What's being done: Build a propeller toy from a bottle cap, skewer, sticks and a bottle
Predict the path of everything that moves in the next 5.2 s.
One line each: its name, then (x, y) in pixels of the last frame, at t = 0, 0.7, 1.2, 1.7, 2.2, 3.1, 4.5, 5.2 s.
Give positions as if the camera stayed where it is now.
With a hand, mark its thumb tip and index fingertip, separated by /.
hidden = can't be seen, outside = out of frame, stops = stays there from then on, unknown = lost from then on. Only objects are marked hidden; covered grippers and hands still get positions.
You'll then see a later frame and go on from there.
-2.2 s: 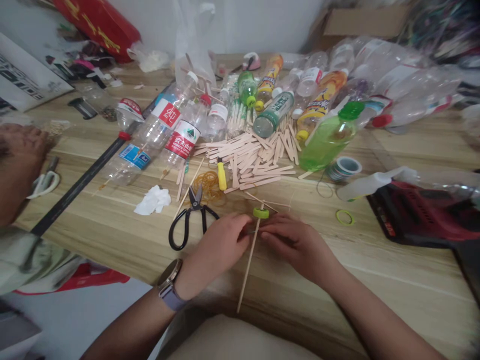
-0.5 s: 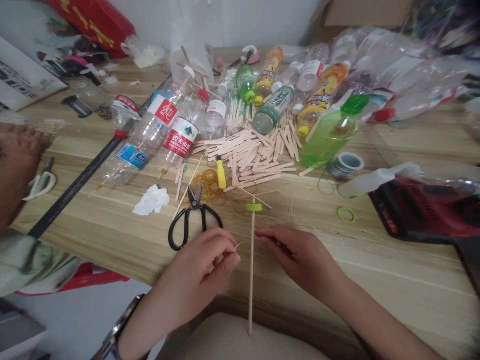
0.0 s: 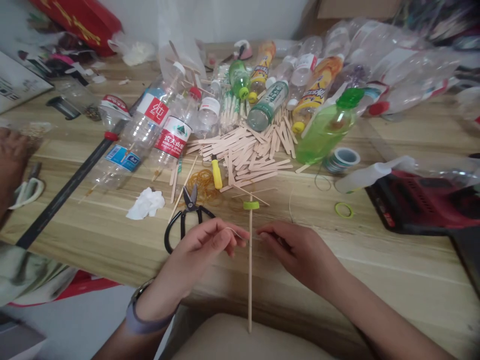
wooden skewer with green cap and stick propeller: (251, 241) (249, 241) (253, 240) (250, 240) (251, 241) (251, 242) (262, 246) (261, 245)
left hand: (234, 229)/(240, 239) (243, 239)/(247, 250) (246, 243)/(252, 255) (248, 245)/(254, 257) (246, 246)/(252, 257) (247, 241)/(249, 257) (244, 252)/(261, 250) (249, 242)/(251, 250)
right hand: (265, 233)/(259, 243) (260, 239)/(252, 243) (259, 237)/(254, 243) (257, 239)/(255, 247) (265, 232)/(261, 236) (260, 242)/(259, 253) (256, 255)/(246, 262) (267, 242)/(264, 250)

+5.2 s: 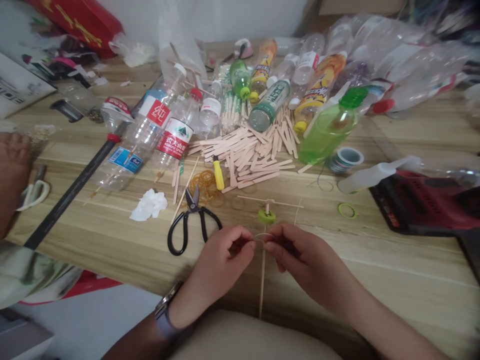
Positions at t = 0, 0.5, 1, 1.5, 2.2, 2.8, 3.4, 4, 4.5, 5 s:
thin white string: (295, 217) (300, 217) (301, 216) (300, 218) (301, 212) stops
left hand: (251, 244)/(254, 252) (251, 251)/(258, 258) (249, 241)/(253, 248) (246, 246)/(250, 253) (247, 244)/(252, 252) (248, 241)/(255, 246) (252, 243)/(260, 249) (254, 243)/(264, 247) stops
right hand: (269, 243)/(267, 251) (269, 257)/(261, 261) (264, 251)/(259, 258) (270, 259)/(272, 270) (267, 242)/(268, 254) (270, 244)/(266, 253) (276, 247)/(274, 256) stops

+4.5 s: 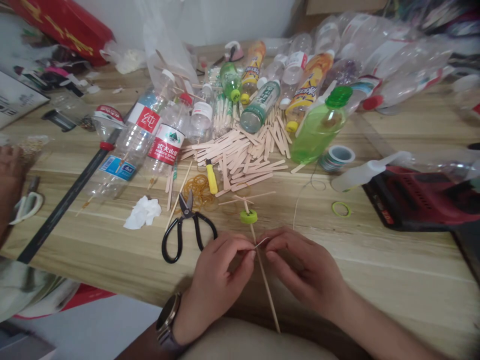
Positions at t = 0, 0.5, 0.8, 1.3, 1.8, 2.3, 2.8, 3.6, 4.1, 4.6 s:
wooden skewer with green cap and stick propeller: (257, 250) (256, 250) (254, 249) (255, 251) (258, 253) (261, 253) (260, 251) (252, 249) (249, 254) (249, 261)
left hand: (247, 249)/(255, 254) (249, 249)/(257, 254) (252, 249)/(260, 254) (249, 244)/(254, 248) (255, 241)/(257, 243) (258, 248)/(269, 254) (256, 245)/(259, 251) (249, 252)/(263, 246) (236, 251)/(253, 247) (239, 260)/(252, 253)
right hand: (271, 251)/(266, 260) (269, 253)/(264, 260) (269, 250)/(262, 256) (272, 248)/(266, 257) (270, 253)/(266, 262) (271, 248)/(268, 260) (268, 244)/(269, 258) (263, 248)/(257, 255) (263, 244)/(257, 254) (249, 241)/(243, 249)

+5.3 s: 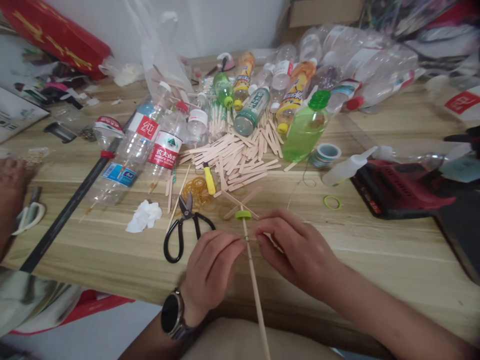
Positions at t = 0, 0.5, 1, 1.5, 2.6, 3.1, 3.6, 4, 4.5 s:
wooden skewer with green cap and stick propeller: (249, 253) (247, 258) (249, 261) (251, 263) (256, 258) (250, 254) (258, 250) (252, 249) (252, 249)
thin white string: (289, 203) (288, 208) (287, 211) (288, 209) (288, 211) (282, 215) (287, 213) stops
left hand: (232, 246)/(246, 243) (236, 248)/(247, 247) (237, 246)/(251, 244) (240, 246)/(251, 247) (238, 251)/(246, 258) (237, 249)/(242, 253) (241, 244)/(250, 251) (241, 244)/(246, 249) (243, 245)/(247, 254)
right hand: (260, 231)/(253, 236) (251, 240)/(244, 246) (255, 240)/(253, 249) (257, 243)/(250, 243) (260, 236)/(268, 245) (252, 250)/(248, 254) (264, 239)/(260, 253) (259, 239)/(255, 249) (261, 240)/(262, 258)

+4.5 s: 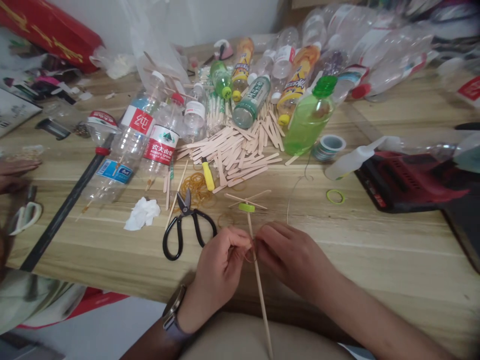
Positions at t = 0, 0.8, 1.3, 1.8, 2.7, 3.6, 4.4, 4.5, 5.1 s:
wooden skewer with green cap and stick propeller: (253, 246) (253, 248) (262, 243) (261, 239) (259, 239) (260, 235) (255, 231) (254, 228) (252, 237)
thin white string: (288, 210) (289, 211) (293, 203) (293, 197) (287, 207) (284, 201) (280, 206) (280, 205) (287, 196)
left hand: (243, 242)/(247, 251) (243, 241)/(245, 253) (248, 232)/(252, 247) (250, 232)/(255, 245) (250, 237)/(257, 242) (245, 226)/(245, 239) (254, 220)/(251, 232) (253, 220)/(249, 233) (256, 228)/(255, 235)
right hand: (262, 237)/(263, 255) (261, 238)/(264, 250) (267, 226)/(267, 240) (266, 213)/(267, 233) (259, 234)/(265, 250) (265, 221)/(266, 236) (259, 236)/(258, 250) (258, 237)/(258, 252) (252, 223)/(256, 238)

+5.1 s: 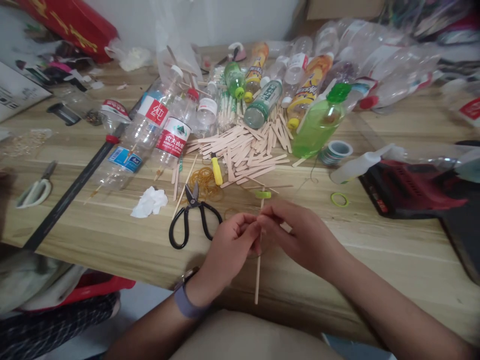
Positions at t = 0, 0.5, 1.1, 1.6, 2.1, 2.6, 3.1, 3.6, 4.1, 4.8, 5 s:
wooden skewer with green cap and stick propeller: (260, 230) (258, 233) (255, 232) (256, 235) (255, 235) (253, 236) (257, 236) (259, 237) (264, 240) stops
thin white string: (298, 193) (298, 194) (294, 200) (290, 204) (288, 200) (291, 197) (290, 196) (292, 206) (293, 211) (288, 210) (289, 210)
left hand: (264, 221)/(262, 229) (259, 221)/(258, 229) (254, 221)/(253, 230) (255, 222)/(253, 232) (249, 229)/(255, 234) (256, 226)/(253, 232) (261, 225)/(255, 234) (260, 224)/(256, 233) (261, 236)/(261, 243) (261, 230)/(258, 237) (260, 231)/(257, 238)
right hand: (261, 216)/(265, 231) (265, 219)/(254, 221) (260, 218)/(263, 231) (258, 228)/(257, 236) (261, 224)/(260, 234) (262, 223)/(258, 228) (266, 226)/(260, 229) (270, 227)/(262, 224) (269, 227)/(260, 235) (273, 238)/(262, 241) (272, 240)/(265, 248)

